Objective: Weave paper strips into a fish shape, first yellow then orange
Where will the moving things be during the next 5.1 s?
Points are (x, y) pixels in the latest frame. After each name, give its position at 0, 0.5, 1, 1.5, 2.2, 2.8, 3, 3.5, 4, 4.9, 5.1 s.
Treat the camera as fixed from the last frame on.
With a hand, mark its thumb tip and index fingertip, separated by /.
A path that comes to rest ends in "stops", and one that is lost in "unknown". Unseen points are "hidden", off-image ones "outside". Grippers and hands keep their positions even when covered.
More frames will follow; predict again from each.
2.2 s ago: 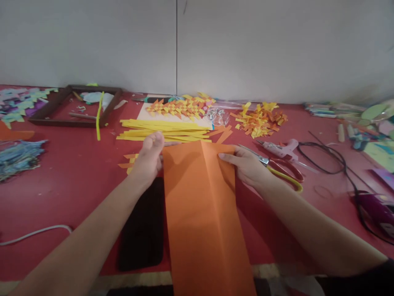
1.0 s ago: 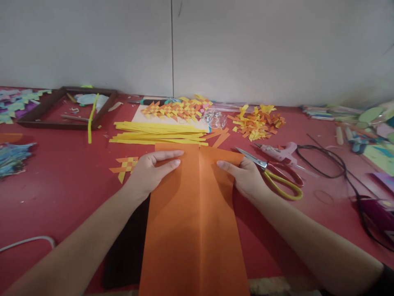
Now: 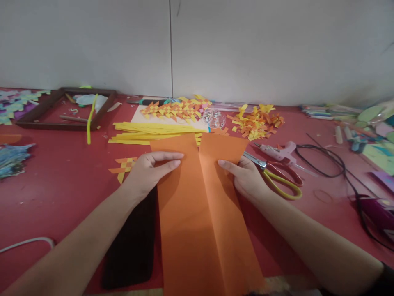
orange paper half-sheet: (228, 206) (228, 201) (224, 200) (220, 192) (219, 185) (222, 177) (217, 174) (217, 170) (217, 166) (220, 160) (223, 158)
orange paper half-sheet: (184, 210) (188, 205) (183, 200) (188, 196) (182, 189) (186, 182) (179, 176) (178, 174) (179, 166) (181, 164) (185, 162)
left hand: (181, 161)/(182, 156) (184, 164)/(174, 134) (181, 162)/(182, 154) (184, 167)/(180, 145) (179, 162)/(182, 157) (182, 164)/(182, 151) (177, 158)/(180, 154) (179, 160)/(177, 153) (177, 162)/(174, 144) (179, 162)/(176, 147) (180, 163)/(174, 138)
right hand: (219, 162)/(219, 155) (222, 157)/(224, 153) (221, 159)/(219, 155) (223, 157)/(223, 151) (221, 159)/(221, 154) (229, 152)/(229, 149) (224, 159)/(223, 152) (224, 157)/(225, 152) (233, 151)/(232, 145) (228, 155)/(227, 152) (235, 151)/(233, 149)

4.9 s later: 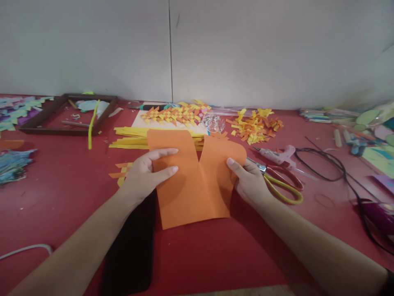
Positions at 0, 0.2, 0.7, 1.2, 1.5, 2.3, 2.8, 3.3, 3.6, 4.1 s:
orange paper half-sheet: (220, 164) (222, 163) (218, 163) (219, 159) (221, 158) (231, 155) (234, 149) (242, 147) (217, 157) (214, 192)
orange paper half-sheet: (181, 169) (184, 166) (179, 162) (182, 156) (181, 157) (185, 158) (184, 156) (249, 236) stops
left hand: (179, 167)/(176, 151) (179, 168)/(174, 143) (177, 164)/(175, 155) (178, 167)/(178, 163) (179, 166)/(177, 159) (187, 176)/(184, 165) (183, 172)/(180, 159) (192, 232)/(212, 189) (193, 233)/(212, 207) (185, 170)/(185, 172)
right hand: (228, 159)/(227, 156) (234, 155)/(232, 153) (226, 162)/(225, 157) (226, 162)/(225, 156) (228, 159)/(229, 154) (240, 152)/(240, 147) (244, 149)/(244, 146) (249, 145)/(244, 148) (233, 152)/(227, 155) (223, 179)/(221, 187)

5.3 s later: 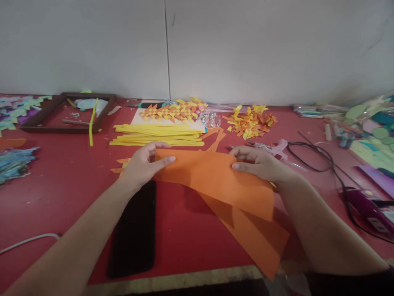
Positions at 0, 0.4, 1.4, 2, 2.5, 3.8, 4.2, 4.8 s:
orange paper half-sheet: (212, 176) (218, 183) (224, 187) (223, 188) (209, 184) (212, 176) (212, 176) (213, 179)
yellow and orange woven paper fish: (122, 165) (122, 165) (122, 165) (127, 167) (127, 156) stops
left hand: (175, 158)/(169, 149) (183, 169)/(178, 168) (154, 200)/(149, 176) (159, 201)/(158, 178) (179, 177)/(180, 166) (166, 163)/(163, 161) (155, 197)/(147, 181) (168, 194)/(171, 185)
right hand: (230, 165)/(229, 163) (236, 162)/(240, 163) (202, 213)/(199, 183) (202, 213)/(197, 183) (200, 206)/(192, 192) (220, 185)/(218, 190) (221, 186)/(216, 188) (223, 187)/(222, 194)

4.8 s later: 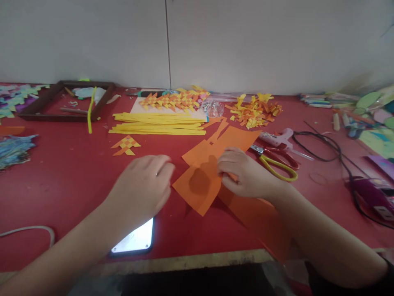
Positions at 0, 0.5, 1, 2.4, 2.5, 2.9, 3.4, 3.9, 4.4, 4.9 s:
left hand: (168, 179)/(172, 171) (188, 202)/(199, 193) (188, 201)/(198, 177) (186, 196)/(194, 189) (185, 196)/(194, 189) (186, 196)/(193, 188) (185, 195)/(190, 188) (186, 195)/(191, 188) (184, 189)/(190, 187) (190, 197)/(195, 186)
right hand: (225, 173)/(224, 180) (226, 172)/(210, 165) (215, 194)/(204, 171) (212, 196)/(202, 180) (214, 196)/(202, 184) (210, 206)/(198, 187) stops

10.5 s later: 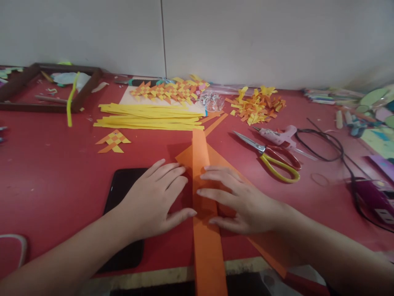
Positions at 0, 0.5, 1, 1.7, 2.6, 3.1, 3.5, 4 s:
left hand: (193, 211)/(185, 181) (202, 245)/(202, 210) (199, 236)/(200, 201) (199, 225)/(197, 207) (203, 204)/(198, 194) (205, 208)/(199, 182) (209, 210)/(197, 175) (209, 208)/(202, 162)
right hand: (213, 219)/(199, 194) (219, 205)/(200, 182) (217, 205)/(198, 182) (218, 200)/(202, 184) (194, 164)/(189, 143) (198, 163)/(190, 144) (197, 163)/(191, 143) (201, 164)/(193, 145)

